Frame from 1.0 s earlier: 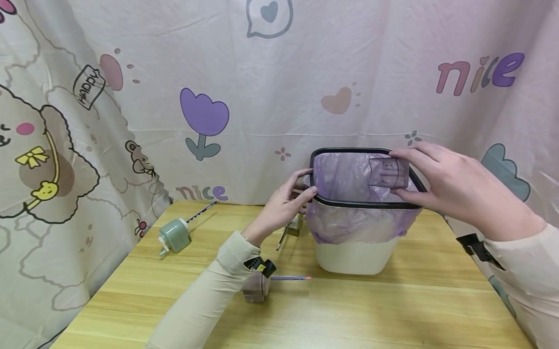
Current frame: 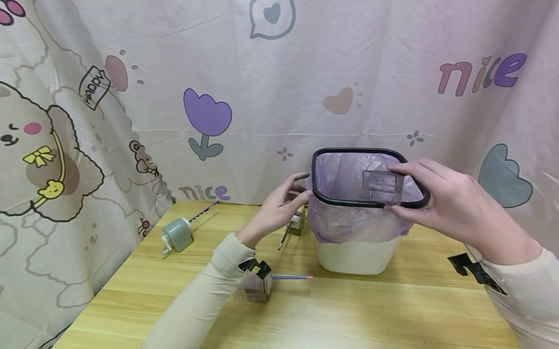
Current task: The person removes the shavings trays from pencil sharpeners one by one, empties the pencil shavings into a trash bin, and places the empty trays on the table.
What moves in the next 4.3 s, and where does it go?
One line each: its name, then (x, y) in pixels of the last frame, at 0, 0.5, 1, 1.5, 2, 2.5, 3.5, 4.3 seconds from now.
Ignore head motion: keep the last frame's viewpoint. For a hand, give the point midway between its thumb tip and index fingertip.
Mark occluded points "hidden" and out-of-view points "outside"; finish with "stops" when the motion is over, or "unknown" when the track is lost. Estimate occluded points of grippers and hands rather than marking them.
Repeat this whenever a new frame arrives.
clear gray shavings tray: (383, 186) (383, 190) (379, 201) (369, 215) (363, 227) (355, 243) (344, 263) (338, 273)
left hand: (307, 184) (306, 188) (303, 191) (298, 195) (292, 200) (286, 207) (278, 217) (273, 224)
right hand: (390, 188) (392, 192) (389, 204) (380, 219) (373, 232) (364, 248) (348, 268) (341, 276)

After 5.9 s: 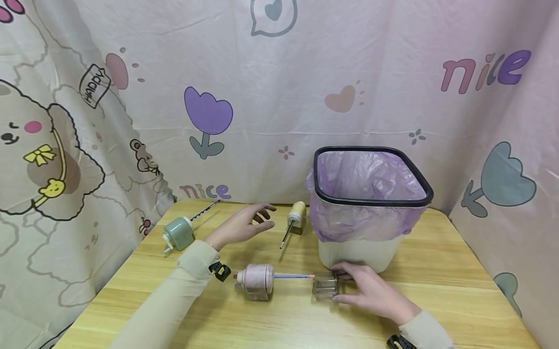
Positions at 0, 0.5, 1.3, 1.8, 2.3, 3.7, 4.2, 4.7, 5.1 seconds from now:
left hand: (269, 218) (276, 217) (284, 216) (285, 217) (286, 220) (290, 227) stops
right hand: (327, 288) (325, 289) (328, 291) (339, 291) (344, 293) (347, 293) stops

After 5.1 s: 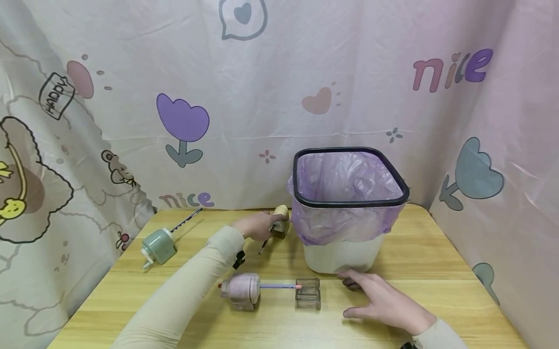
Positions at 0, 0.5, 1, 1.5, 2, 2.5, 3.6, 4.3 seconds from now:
yellow sharpener with pencil: (279, 217) (277, 218) (274, 220) (273, 221) (273, 223) (271, 224) (260, 228) (246, 234)
clear yellow shavings tray: (279, 232) (278, 233) (276, 234) (276, 234) (275, 235) (273, 235) (264, 236) (249, 243)
left hand: (273, 229) (271, 227) (268, 227) (266, 223) (267, 222) (265, 225) (251, 231) (237, 238)

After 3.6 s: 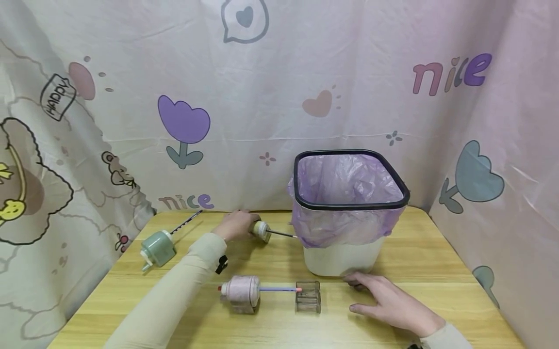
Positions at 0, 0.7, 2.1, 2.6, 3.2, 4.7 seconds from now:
yellow sharpener with pencil: (260, 230) (246, 236) (228, 244) (221, 241) (215, 227) (272, 255)
clear yellow shavings tray: (264, 238) (249, 245) (233, 257) (228, 252) (227, 241) (283, 279)
left hand: (251, 233) (237, 240) (224, 250) (216, 244) (210, 232) (267, 261)
right hand: (342, 296) (342, 296) (340, 293) (343, 285) (338, 276) (311, 268)

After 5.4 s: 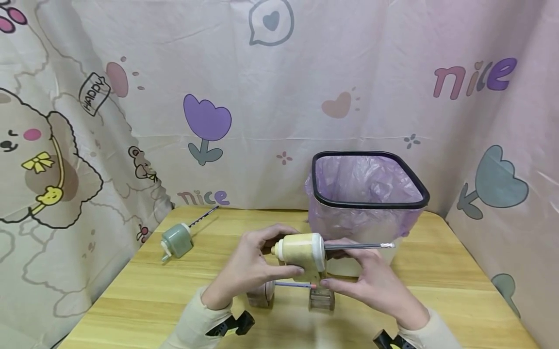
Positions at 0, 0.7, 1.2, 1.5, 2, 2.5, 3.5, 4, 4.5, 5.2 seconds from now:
left hand: (298, 258) (296, 243) (298, 247) (300, 253) stops

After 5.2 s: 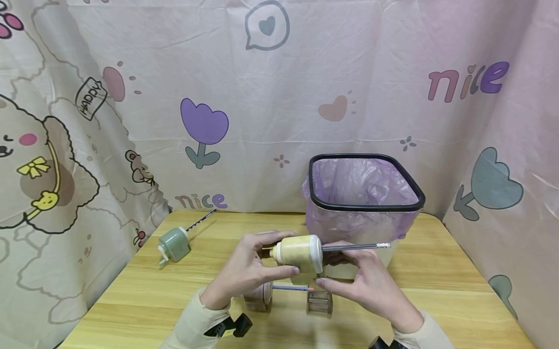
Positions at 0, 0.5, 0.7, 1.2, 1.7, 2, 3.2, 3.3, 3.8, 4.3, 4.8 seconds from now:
yellow sharpener with pencil: (299, 253) (299, 254) (299, 253) (298, 253) (297, 253) (296, 252) (263, 230) (260, 228) (248, 224) (236, 222) (235, 227)
clear yellow shavings tray: (307, 277) (307, 278) (307, 277) (309, 276) (310, 276) (310, 275) (327, 252) (329, 251) (333, 250) (336, 249) (343, 244)
left hand: (295, 257) (295, 259) (295, 258) (293, 256) (292, 256) (291, 255) (256, 232) (254, 231) (242, 226) (230, 225) (227, 228)
right hand: (311, 270) (312, 271) (312, 270) (314, 270) (315, 269) (315, 268) (334, 252) (335, 252) (339, 250) (343, 251) (350, 247)

